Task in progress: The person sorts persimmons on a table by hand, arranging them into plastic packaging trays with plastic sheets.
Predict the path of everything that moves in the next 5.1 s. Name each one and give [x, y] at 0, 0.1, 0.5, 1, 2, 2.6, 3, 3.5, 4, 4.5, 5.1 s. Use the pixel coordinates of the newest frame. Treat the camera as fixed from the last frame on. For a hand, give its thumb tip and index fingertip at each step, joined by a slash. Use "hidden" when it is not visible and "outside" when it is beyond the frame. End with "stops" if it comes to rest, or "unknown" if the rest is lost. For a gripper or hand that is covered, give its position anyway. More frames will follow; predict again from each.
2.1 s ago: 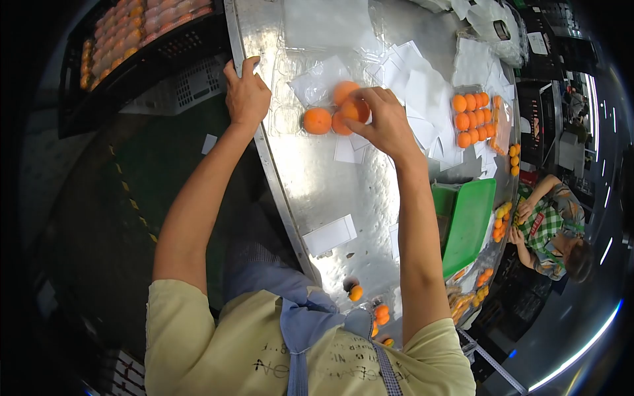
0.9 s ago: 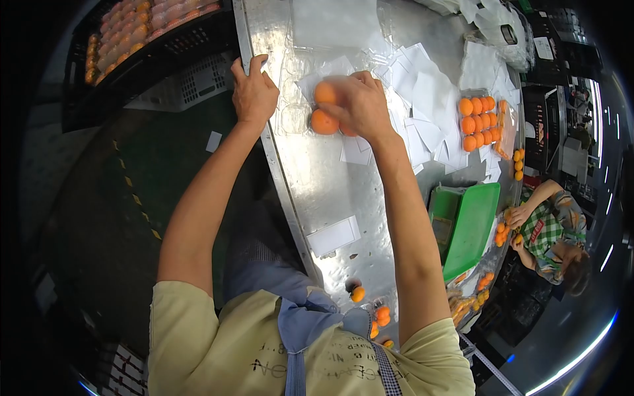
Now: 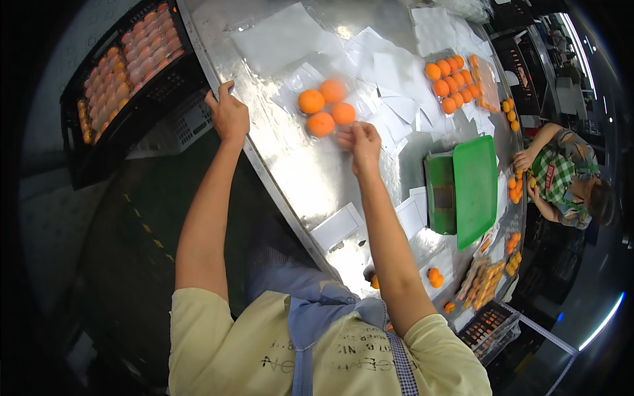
clear plastic clamshell tray: [317, 111] [335, 115] [357, 119] stops
yellow-orange persimmon: [375, 282] [375, 282] [375, 282] [375, 282] [375, 282] [375, 282] [375, 282] [375, 282] [387, 302] [396, 316] [408, 310]
left hand: [232, 98]/[231, 82] [231, 97]/[230, 82] [232, 97]/[231, 82] [233, 96]/[232, 81] [234, 97]/[232, 82] [233, 96]/[231, 81] [233, 97]/[234, 82] [235, 99]/[218, 86] [410, 307]/[408, 303] [417, 322]/[412, 319] [414, 325]/[422, 306]
right hand: [356, 122]/[352, 125] [373, 126]/[369, 129] [386, 121]/[402, 107] [379, 108]/[371, 88] [370, 112]/[361, 97] [363, 117]/[355, 101] [384, 125]/[383, 102] [389, 293]/[400, 279] [400, 326]/[414, 309] [422, 326]/[411, 318] [415, 327]/[427, 317]

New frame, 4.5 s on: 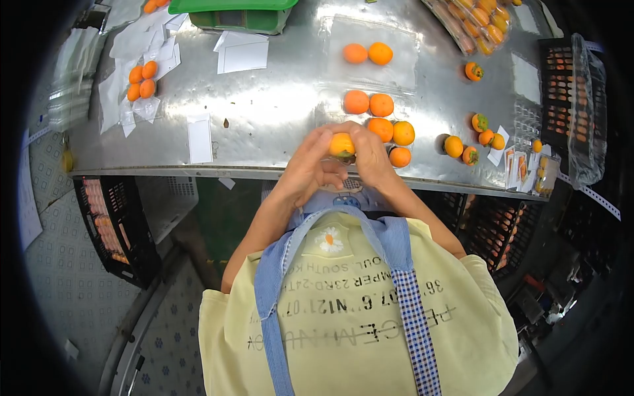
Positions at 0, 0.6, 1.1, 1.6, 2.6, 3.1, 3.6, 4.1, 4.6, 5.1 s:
yellow-orange persimmon: [342, 146] [331, 126] [327, 125] [335, 100] stops
deep orange persimmon: [355, 53] [355, 53] [355, 53] [355, 53] [353, 55] [350, 113] [348, 134] [336, 139] [354, 154] [362, 158]
left hand: [326, 131]/[343, 131] [329, 139]/[313, 104] [311, 121]/[320, 109] [314, 126]/[308, 111] [306, 131]/[309, 124] [310, 132]/[311, 124] [343, 146]/[338, 120] [335, 150]/[333, 124] [348, 158]/[342, 143] [312, 144]/[314, 136]
right hand: [353, 128]/[332, 132] [345, 140]/[342, 108] [334, 142]/[336, 109] [335, 114]/[338, 89] [344, 58]/[355, 48] [346, 131]/[352, 96] [349, 151]/[350, 119] [346, 160]/[347, 124] [355, 168]/[358, 137] [363, 169]/[367, 147]

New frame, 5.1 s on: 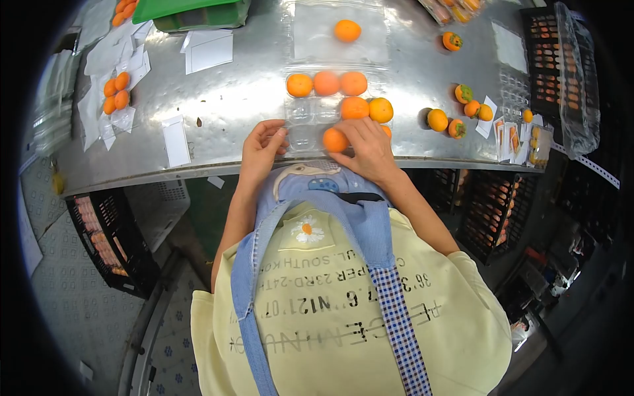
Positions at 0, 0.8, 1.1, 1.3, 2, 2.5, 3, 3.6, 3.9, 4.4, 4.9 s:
yellowish persimmon: [437, 120] [437, 120] [434, 119] [429, 118] [415, 111] [339, 108] [331, 106] stops
orange persimmon with green calyx: [457, 128] [457, 128] [457, 128] [457, 128] [457, 128] [457, 128] [457, 128] [457, 128] [457, 128] [456, 121] [470, 122]
left hand: [282, 131]/[284, 123] [294, 136]/[293, 122] [295, 135]/[295, 119] [301, 131]/[301, 115] [302, 131]/[301, 116] [302, 131]/[300, 117] [303, 131]/[302, 116] [304, 132]/[302, 117] [304, 130]/[302, 116] [325, 136]/[323, 120] [357, 136]/[356, 121]
right hand: [338, 151]/[339, 127] [375, 123]/[385, 105] [430, 125]/[448, 111] [433, 126]/[444, 109] [423, 122]/[439, 105] [357, 129]/[361, 94] [347, 121]/[339, 99] [353, 116]/[350, 89] [450, 113]/[469, 104] [451, 115]/[487, 114] [494, 126]/[480, 113]

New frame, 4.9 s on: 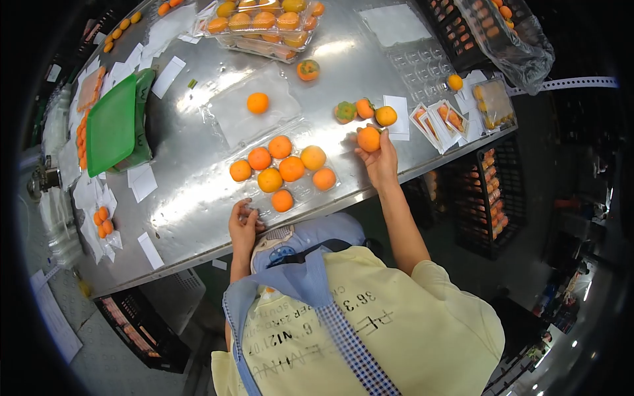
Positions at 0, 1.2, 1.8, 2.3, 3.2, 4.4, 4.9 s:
orange persimmon: [365, 108] [365, 108] hidden hidden [354, 118] [343, 136] [473, 36]
right hand: [387, 130]/[368, 125] [484, 10]/[479, 1] [342, 122]/[346, 93] [339, 146]/[349, 105] [351, 130]/[343, 106] [339, 154]/[344, 123] [469, 44]/[480, 30]

